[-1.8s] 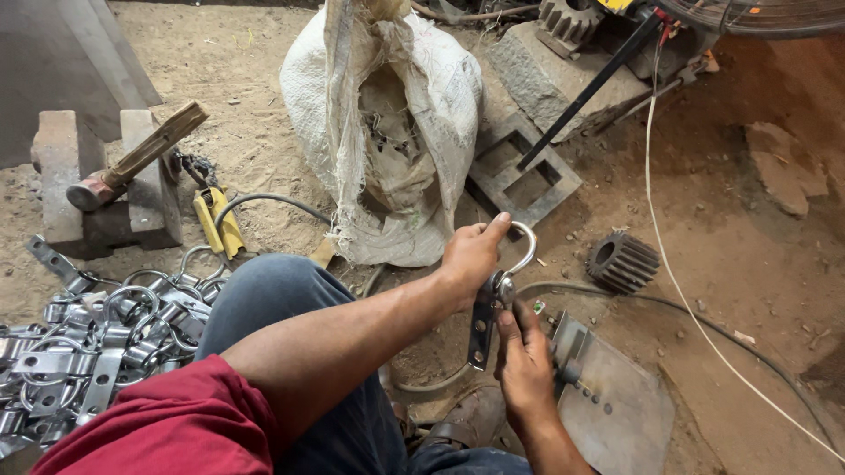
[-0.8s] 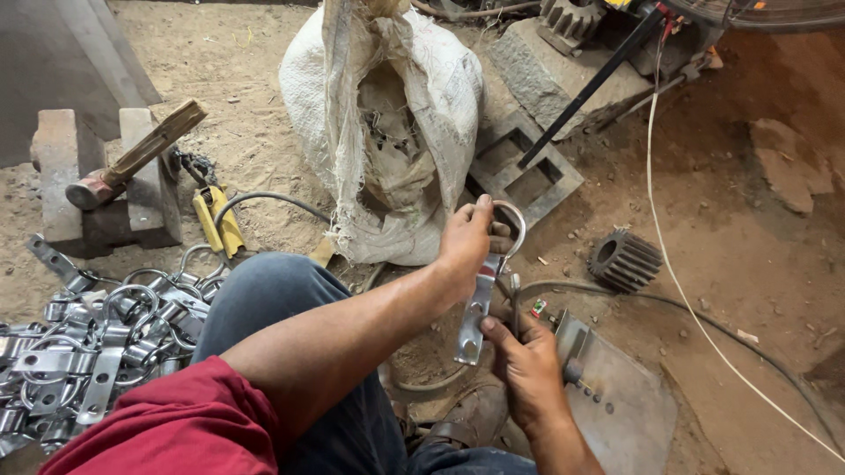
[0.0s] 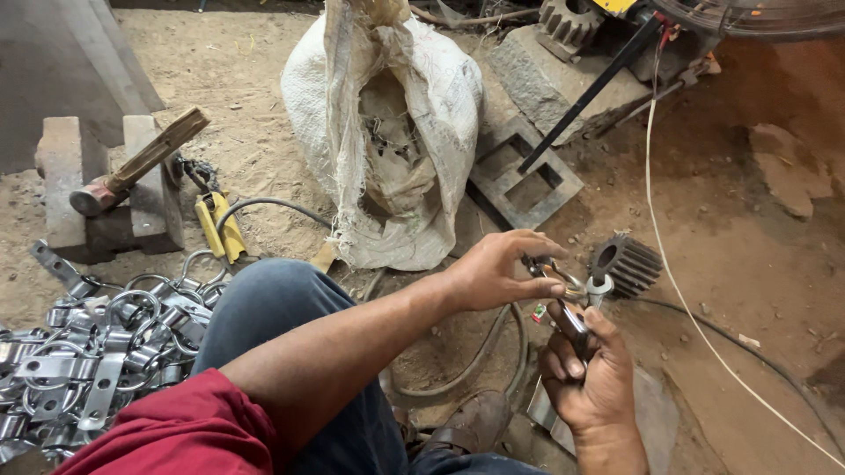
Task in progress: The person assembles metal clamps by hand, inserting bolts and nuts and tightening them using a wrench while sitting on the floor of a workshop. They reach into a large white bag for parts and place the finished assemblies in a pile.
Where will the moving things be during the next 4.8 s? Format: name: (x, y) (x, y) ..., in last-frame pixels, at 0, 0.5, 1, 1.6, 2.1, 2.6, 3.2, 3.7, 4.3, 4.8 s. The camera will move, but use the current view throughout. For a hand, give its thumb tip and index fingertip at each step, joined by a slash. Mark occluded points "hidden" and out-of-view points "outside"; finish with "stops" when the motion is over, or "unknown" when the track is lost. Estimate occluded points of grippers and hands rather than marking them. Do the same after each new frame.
steel open-end wrench: (590, 314) (557, 309) (574, 302) (588, 303) (569, 317) (659, 327) (664, 321) (674, 312) (575, 318) hidden
shiny metal clamp with ring: (557, 297) (521, 275) (551, 263) (508, 246) (517, 251) (554, 316) (562, 249) (549, 258) (503, 245) (501, 259)
left hand: (559, 294)/(569, 257) (493, 208)/(511, 233) (527, 208)/(561, 253) (494, 186)/(537, 208) (493, 187)/(539, 216) (548, 329)/(517, 310) (548, 238)/(529, 262) (541, 222)/(521, 254) (482, 176)/(531, 229) (485, 188)/(533, 247)
right hand: (599, 312)/(568, 305) (537, 330)/(532, 305) (550, 317)/(550, 299) (572, 303)/(569, 296) (558, 310)/(557, 313) (663, 301)/(651, 296) (686, 303)/(658, 291) (647, 305)/(653, 291) (575, 310)/(571, 288) (572, 316)/(579, 283)

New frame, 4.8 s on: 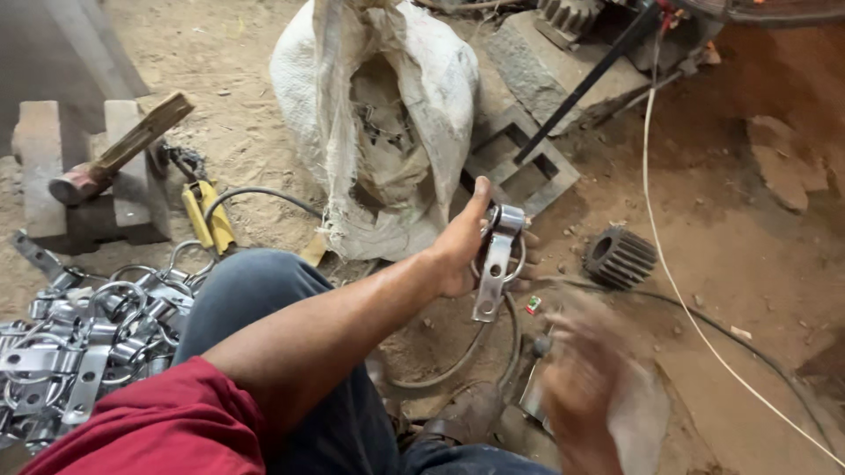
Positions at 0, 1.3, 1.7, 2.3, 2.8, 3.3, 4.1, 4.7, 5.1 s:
steel open-end wrench: hidden (545, 299) (530, 318) hidden hidden (574, 377) (600, 301) (612, 304) (577, 312)
shiny metal clamp with ring: (498, 255) hidden hidden (218, 258) stops
shiny metal clamp with ring: hidden hidden hidden hidden hidden hidden (513, 328) (530, 324) (524, 320)
left hand: (483, 183)/(530, 243) (116, 346)/(90, 354) (344, 203)/(334, 199) (362, 148)/(349, 140) (377, 146)/(356, 130) (412, 183)/(384, 145) (568, 302)/(537, 317) (574, 297)/(553, 285) (555, 268)/(540, 288)
right hand: (569, 313)/(576, 280) (540, 315)/(531, 307) (528, 340)/(519, 332) unknown

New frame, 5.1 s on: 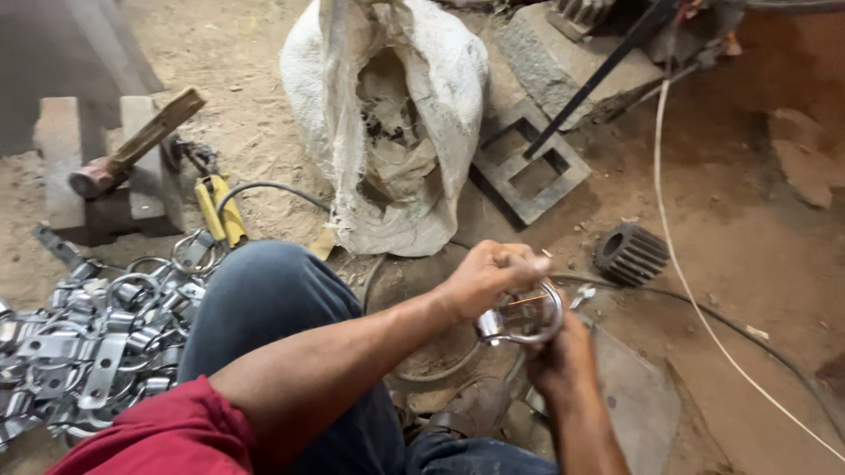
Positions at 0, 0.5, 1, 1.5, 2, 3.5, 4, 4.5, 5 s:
steel open-end wrench: (573, 309) (468, 355) (523, 357) (539, 318) (514, 310) (521, 317) (525, 305) stops
shiny metal clamp with ring: (515, 317) (494, 286) (497, 258) (487, 260) (498, 271) (498, 283) (496, 282) (506, 277) (502, 278)
left hand: (545, 263)/(531, 284) (485, 188)/(498, 229) (469, 169)/(506, 204) (468, 168)/(496, 225) (477, 186)/(499, 248) (522, 190)/(520, 257) (495, 194)/(511, 248) (485, 184)/(507, 249) (496, 183)/(519, 238)
right hand: (554, 289)/(536, 295) (494, 334)/(466, 351) (536, 321)/(517, 325) (521, 316)/(516, 301) (506, 319)/(502, 325) (516, 319)/(510, 353) (520, 305)/(518, 304) (527, 290)/(524, 308) (532, 289)/(532, 309)

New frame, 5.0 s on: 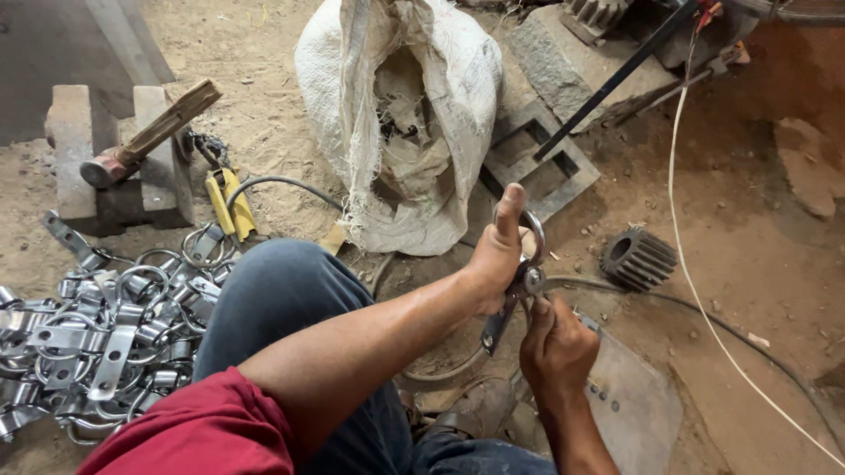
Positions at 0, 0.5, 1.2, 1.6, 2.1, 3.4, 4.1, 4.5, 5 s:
steel open-end wrench: (539, 309) (512, 307) (513, 303) (523, 300) (514, 302) (493, 332) (496, 341) (505, 336) (518, 313)
shiny metal clamp with ring: (514, 282) (497, 276) (498, 275) (510, 279) (500, 286) (478, 298) (466, 313) (478, 311) (499, 291)
left hand: (511, 187)/(531, 243) (481, 190)/(500, 228) (501, 191)/(519, 218) (506, 197)/(523, 219) (500, 197)/(511, 226) (468, 205)/(479, 264) (507, 230)/(501, 283) (502, 219)/(509, 278) (504, 204)/(511, 239)
right hand: (543, 294)/(541, 314) (512, 295)/(515, 316) (514, 294)/(508, 318) (524, 293)/(513, 302) (512, 291)/(508, 302) (478, 321)/(489, 331) (474, 339)/(498, 350) (484, 336)/(510, 347) (515, 303)/(507, 336)

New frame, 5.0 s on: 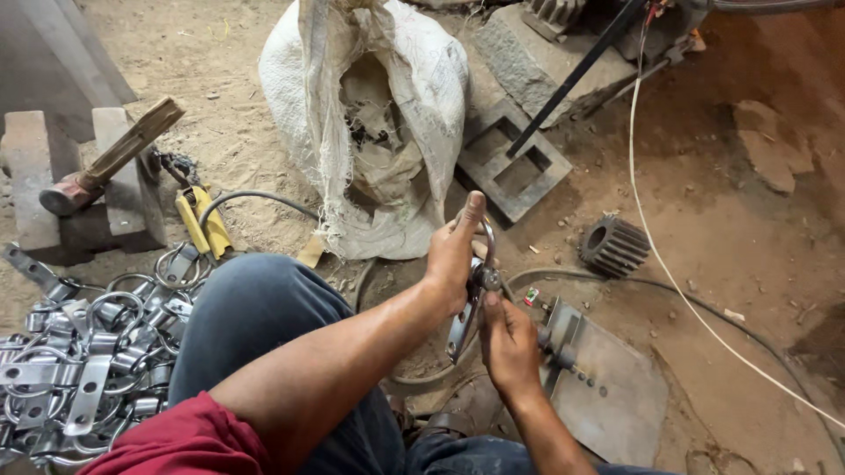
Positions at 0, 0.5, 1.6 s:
left hand: (473, 199)/(483, 232) (479, 208)/(488, 240) (474, 190)/(500, 244)

